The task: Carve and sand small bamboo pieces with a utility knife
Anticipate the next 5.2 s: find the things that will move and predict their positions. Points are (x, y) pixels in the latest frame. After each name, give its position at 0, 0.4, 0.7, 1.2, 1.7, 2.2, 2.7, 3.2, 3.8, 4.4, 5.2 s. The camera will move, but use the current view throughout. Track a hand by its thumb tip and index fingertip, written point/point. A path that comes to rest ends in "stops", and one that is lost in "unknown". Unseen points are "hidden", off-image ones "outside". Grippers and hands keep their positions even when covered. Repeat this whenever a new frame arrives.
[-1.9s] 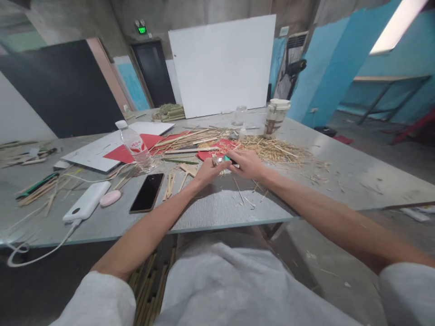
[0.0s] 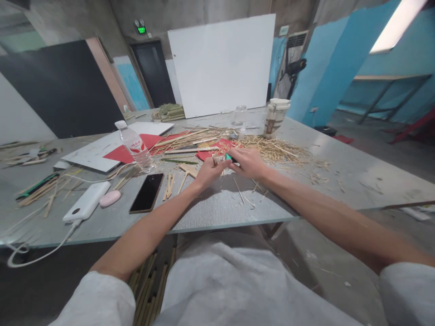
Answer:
green and black utility knife: (232, 159) (232, 162) (232, 158) (233, 160) (233, 162) (232, 163) (233, 159) (233, 157) (240, 150) (238, 151) (234, 157)
left hand: (232, 158)/(217, 171) (234, 163)/(224, 171) (232, 158)/(217, 171) (233, 159)/(220, 171) (235, 163)/(225, 169) unknown
right hand: (226, 163)/(228, 160) (226, 166)/(226, 162) (226, 162)/(228, 160) (226, 163)/(229, 161) (227, 166)/(228, 163) (227, 167)/(227, 163) (227, 163)/(230, 161) (226, 160)/(229, 157) (230, 149)/(235, 153) (229, 151)/(233, 154) (225, 160)/(228, 160)

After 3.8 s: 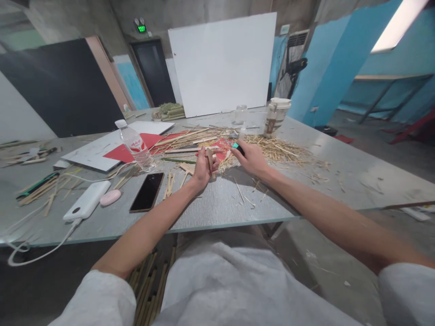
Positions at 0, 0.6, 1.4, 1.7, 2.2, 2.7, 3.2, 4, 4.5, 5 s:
green and black utility knife: (240, 149) (238, 150) (234, 157) stops
left hand: (207, 144)/(223, 153) (211, 150)/(227, 156) (219, 149)/(219, 157) (226, 158)/(223, 158) (228, 159)/(219, 165) (229, 159)/(220, 164) (231, 157)/(217, 165) stops
right hand: (230, 149)/(236, 153) (229, 151)/(233, 153) (225, 160)/(228, 160) (224, 162)/(226, 159) (224, 162)/(226, 158) (225, 163)/(227, 159) (225, 161)/(228, 158) stops

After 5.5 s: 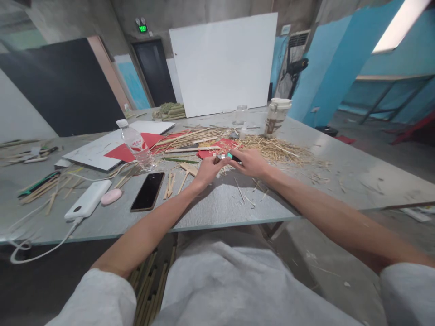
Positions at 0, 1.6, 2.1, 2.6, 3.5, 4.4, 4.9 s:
right hand: (227, 161)/(230, 159) (225, 160)/(229, 156) (223, 160)/(229, 158) (228, 152)/(234, 152) (225, 161)/(228, 158) stops

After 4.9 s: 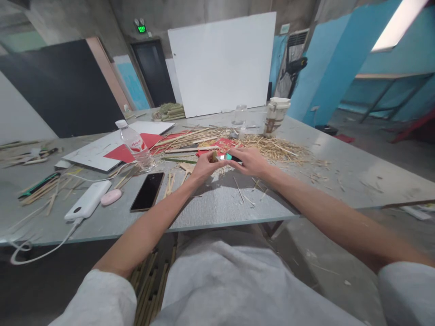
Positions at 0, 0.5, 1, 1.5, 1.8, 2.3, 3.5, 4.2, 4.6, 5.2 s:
green and black utility knife: (234, 158) (232, 157) (232, 160) (232, 158) (231, 160) (232, 158) (233, 155) (233, 155) (234, 157) (240, 148)
left hand: (230, 160)/(215, 163) (229, 157)/(214, 164) (229, 161)/(218, 162) (230, 157)/(216, 165) (230, 161)/(217, 163) (232, 159)/(217, 166) (231, 156)/(213, 164) (230, 155)/(214, 165) (231, 158)/(215, 164) (219, 148)/(217, 161)
right hand: (226, 162)/(227, 158) (226, 160)/(226, 156) (226, 163)/(224, 158) (226, 162)/(227, 159) (225, 163)/(225, 160) (226, 163)/(227, 160) (226, 159)/(229, 156) (227, 159)/(229, 156) (226, 161)/(228, 158) (231, 149)/(235, 153)

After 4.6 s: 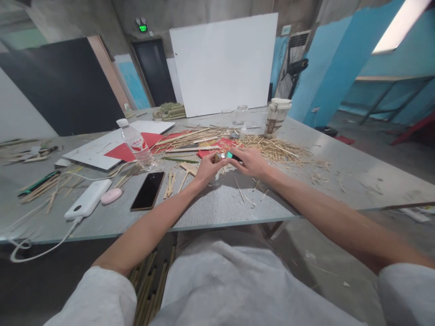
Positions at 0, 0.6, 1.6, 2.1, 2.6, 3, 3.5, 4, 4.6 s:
green and black utility knife: (235, 158) (241, 148) (242, 147) (242, 147) (241, 147) (241, 147) (241, 148) stops
left hand: (232, 158)/(216, 164) (220, 148)/(218, 161) (221, 152)/(216, 154) (221, 151)/(219, 152) (213, 147)/(212, 148) (214, 147)/(213, 148) (221, 149)/(219, 146) stops
right hand: (227, 161)/(229, 158) (233, 149)/(236, 153) (234, 147)/(240, 154) (234, 147)/(240, 154) (234, 147)/(238, 154) (234, 148)/(238, 154) (233, 148)/(232, 150) (233, 149)/(232, 153) (233, 151)/(229, 150)

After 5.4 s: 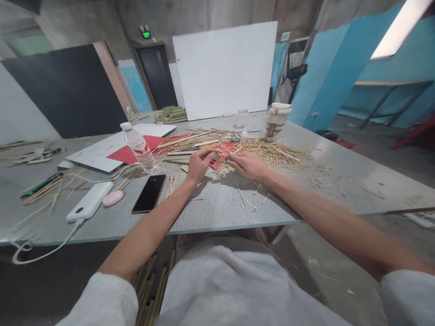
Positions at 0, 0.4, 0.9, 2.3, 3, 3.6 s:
green and black utility knife: (232, 162) (232, 161) (232, 163) (239, 177) stops
small flat bamboo piece: (219, 166) (218, 166) (218, 168) (193, 153) stops
left hand: (215, 153)/(220, 153) (220, 155)/(222, 154) (219, 155)/(220, 157) (181, 140)/(180, 139) (187, 141)/(186, 136) (188, 141)/(187, 135)
right hand: (228, 163)/(227, 162) (227, 162)/(229, 162) (224, 167)/(230, 163) (229, 145)/(231, 139) (230, 144)/(233, 138) (220, 126)/(224, 123)

